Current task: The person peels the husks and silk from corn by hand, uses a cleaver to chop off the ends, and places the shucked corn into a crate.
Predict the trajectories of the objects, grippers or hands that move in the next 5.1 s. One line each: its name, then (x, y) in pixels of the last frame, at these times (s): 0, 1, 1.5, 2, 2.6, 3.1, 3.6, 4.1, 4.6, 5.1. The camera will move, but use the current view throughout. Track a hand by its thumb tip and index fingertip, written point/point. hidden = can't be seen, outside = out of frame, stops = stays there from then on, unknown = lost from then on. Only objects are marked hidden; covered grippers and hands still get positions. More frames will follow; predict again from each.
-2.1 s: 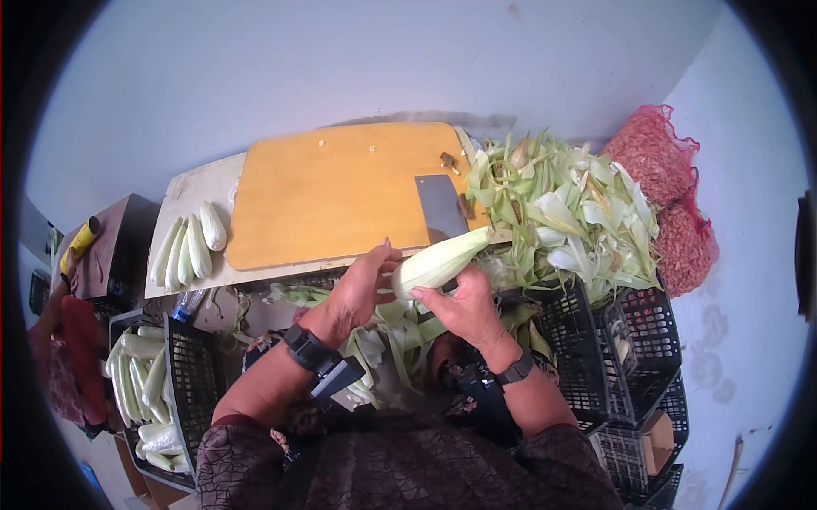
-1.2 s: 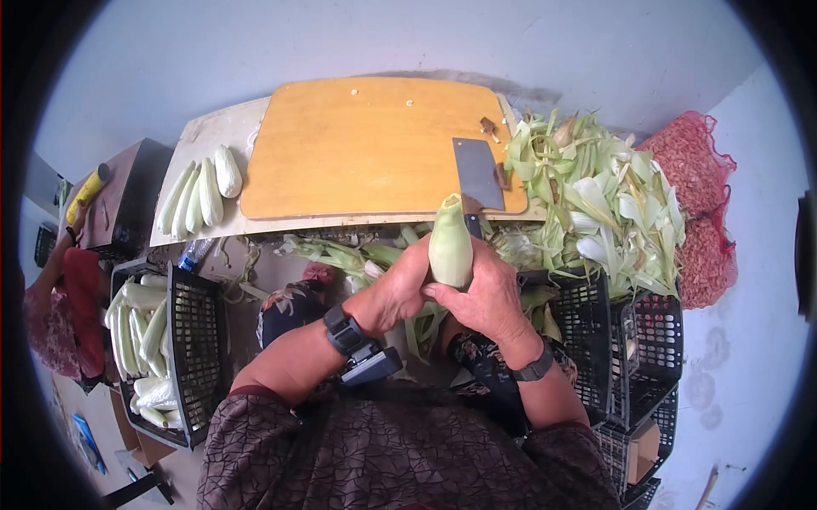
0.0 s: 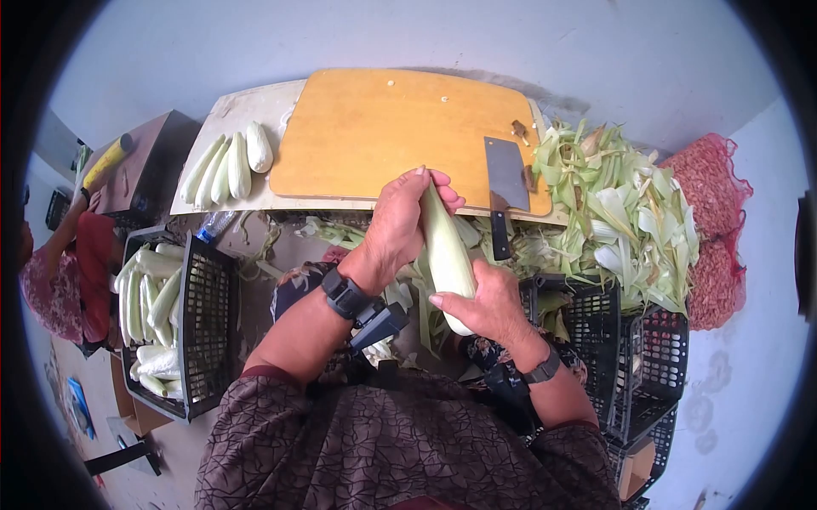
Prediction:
pale green ear of corn: (446, 252) (467, 230) (461, 210) (423, 198) (429, 209) (375, 189) (364, 177) (382, 180) (428, 250) (430, 232)
left hand: (421, 169)/(446, 181) (460, 201)/(489, 222) (429, 176)/(481, 202) (391, 165)/(449, 179) (429, 209)/(453, 197) (379, 186)/(394, 175) (342, 165)/(372, 160) (381, 184)/(397, 170) (414, 279)/(434, 239) (398, 240)/(418, 241)
right hand: (439, 299)/(463, 277) (490, 249)/(487, 244) (512, 246)/(509, 241) (491, 254)/(497, 244) (482, 248)/(490, 249) (493, 246)/(499, 254) (514, 233)/(508, 238) (505, 214)/(498, 214) (468, 218)/(445, 197) (451, 197)/(433, 196)

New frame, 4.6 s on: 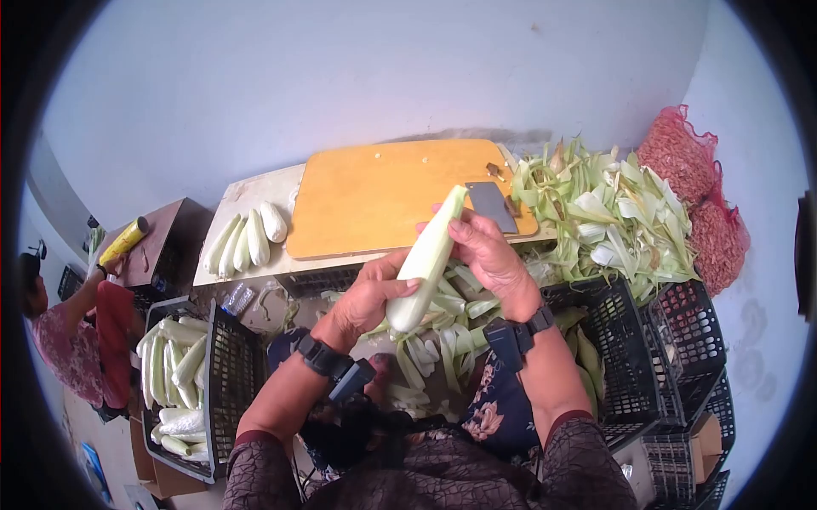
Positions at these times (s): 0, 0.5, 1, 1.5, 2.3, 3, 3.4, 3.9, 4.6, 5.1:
pale green ear of corn: (426, 260) (428, 253) (419, 269) (430, 280) (423, 266) (426, 274) (426, 271) (426, 273) (420, 271) (362, 237)
left hand: (419, 284)/(431, 255) (403, 268)/(422, 272) (397, 270)/(422, 282) (409, 276)/(435, 294) (414, 300)/(418, 284) (409, 299)/(419, 284) (402, 291)/(420, 285) (405, 293)/(420, 287) (382, 275)/(415, 285) (332, 252)/(370, 248)
right hand: (451, 221)/(432, 217) (436, 213)/(423, 219) (426, 240)/(417, 233) (448, 243)/(433, 242) (436, 226)/(432, 225) (466, 223)/(454, 224) (467, 224)/(455, 228) (466, 220)/(459, 224) (471, 222)/(465, 227) (468, 229)/(463, 234)

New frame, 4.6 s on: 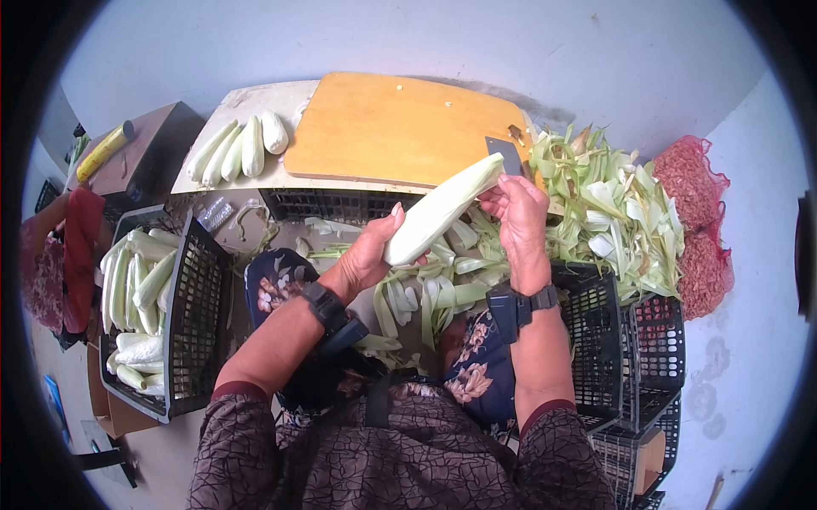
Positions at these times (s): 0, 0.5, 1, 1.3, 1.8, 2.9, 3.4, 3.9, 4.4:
pale green ear of corn: (439, 212) (384, 161) (364, 160) (346, 160) (365, 156) (380, 176) (389, 183) (420, 196) (422, 196)
long pale corn husk leaf: hidden (445, 187) (465, 191) (466, 181) (424, 222) (437, 314) hidden hidden hidden
left hand: (399, 206)/(428, 225) (348, 170)/(390, 175) (363, 171)/(384, 171) (342, 161)/(364, 156) (371, 178)/(382, 169) (352, 180)/(399, 168) (376, 187)/(398, 180) (409, 214)/(413, 186) (421, 216)/(425, 195)
right hand: (504, 175)/(495, 178) (497, 181)/(490, 185) (542, 175)/(536, 175) (546, 177)/(540, 177) (437, 196)/(449, 176) (390, 263)/(389, 266) (403, 238)/(411, 215) (404, 235)/(409, 213) (409, 241)/(433, 218)

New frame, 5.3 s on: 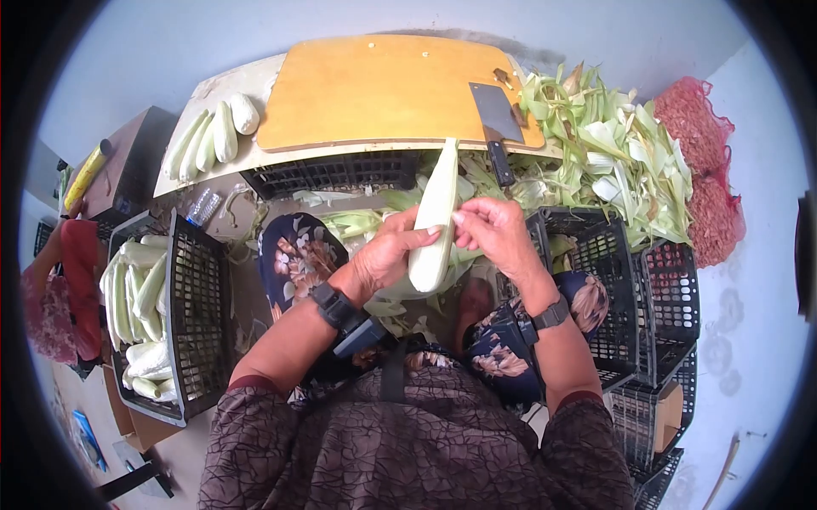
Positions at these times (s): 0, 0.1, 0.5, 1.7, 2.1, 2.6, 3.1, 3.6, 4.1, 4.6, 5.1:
pale green ear of corn: (435, 219) (435, 218) (439, 228) (439, 236) (442, 235) (444, 238) (437, 232) (403, 197) (359, 173) (396, 178) (394, 182)
long pale corn husk leaf: hidden hidden hidden hidden hidden hidden (471, 218) (482, 201) (481, 200) (468, 285) (459, 286)
left hand: (437, 231)/(448, 212) (440, 234)/(448, 212) (444, 253)/(446, 221) (446, 249)/(447, 230) (448, 253)/(444, 231) (453, 257)/(449, 235) (443, 246)/(453, 228) (395, 185)/(417, 183) (344, 162)/(355, 151) (396, 185)/(401, 161) (374, 172)/(396, 161)
right hand: (456, 216)/(453, 217) (459, 211)/(456, 213) (470, 208)/(465, 209) (473, 205)/(469, 209) (474, 208)/(471, 211) (481, 208)/(478, 216) (489, 210)/(482, 217) (526, 191)/(521, 196) (563, 175)/(569, 169) (419, 242)/(441, 230) (435, 246)/(435, 245)

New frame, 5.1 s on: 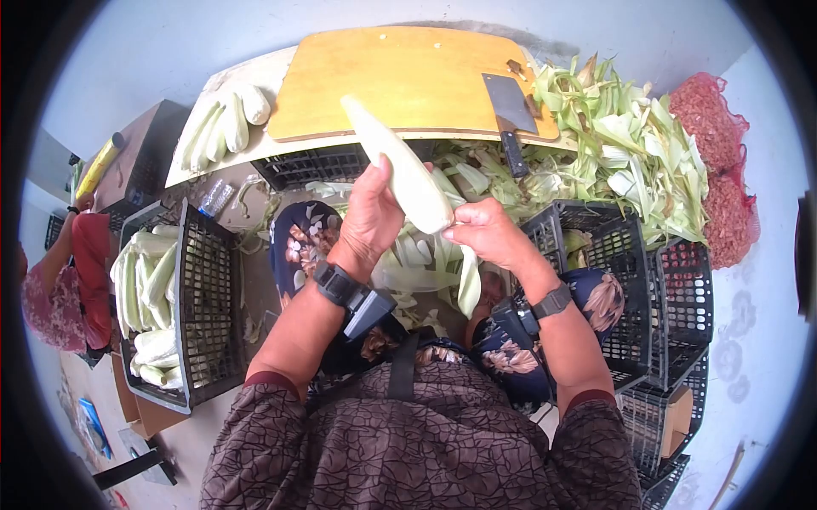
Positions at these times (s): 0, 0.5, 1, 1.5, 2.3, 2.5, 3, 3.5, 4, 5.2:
pale green ear of corn: (403, 170) (392, 167) (428, 160) (415, 174) (417, 176) (419, 174) (412, 168) (411, 183) stops
left hand: (382, 158)/(405, 148) (357, 152)/(387, 139) (391, 166)/(427, 135) (401, 195)/(424, 140) (417, 184)/(427, 153) (412, 178)/(430, 156) (378, 159)/(407, 148) (403, 172)/(416, 152) (404, 192)/(420, 152) (392, 181)/(418, 151)
right hand: (444, 236)/(445, 236) (436, 222)/(442, 190) (481, 198)/(476, 171) (492, 194)/(488, 157) (483, 210)/(472, 184) (488, 208)/(474, 189) (497, 187)/(486, 178) (484, 216)/(477, 201) (488, 209)/(478, 195) (498, 200)/(487, 188)

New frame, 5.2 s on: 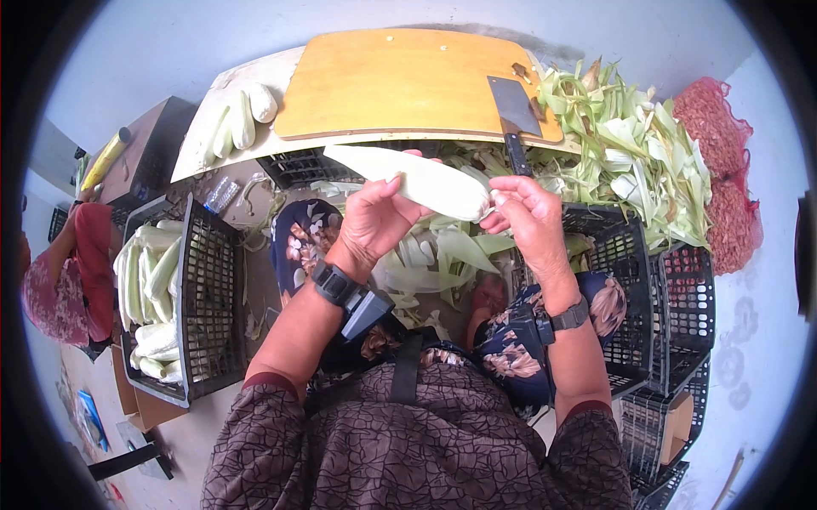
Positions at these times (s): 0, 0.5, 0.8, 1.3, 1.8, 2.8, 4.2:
pale green ear of corn: (416, 180) (414, 177) (418, 181) (431, 185) (460, 196) (410, 172) (406, 189)
cleaver with black handle: (513, 115) (513, 115) (513, 115) (513, 115) (513, 115) (513, 110) (624, 108)
left hand: (396, 179)/(422, 150) (389, 162)/(421, 155) (395, 166)/(424, 158) (391, 158)/(442, 159) (425, 212)/(432, 233) (426, 149)/(433, 153) (434, 175)/(431, 154)
right hand: (501, 199)/(489, 188) (484, 202)/(482, 191) (487, 210)/(480, 193) (453, 225)/(478, 156) (478, 217)/(500, 173) (504, 160)/(525, 146) (583, 141)/(576, 132)

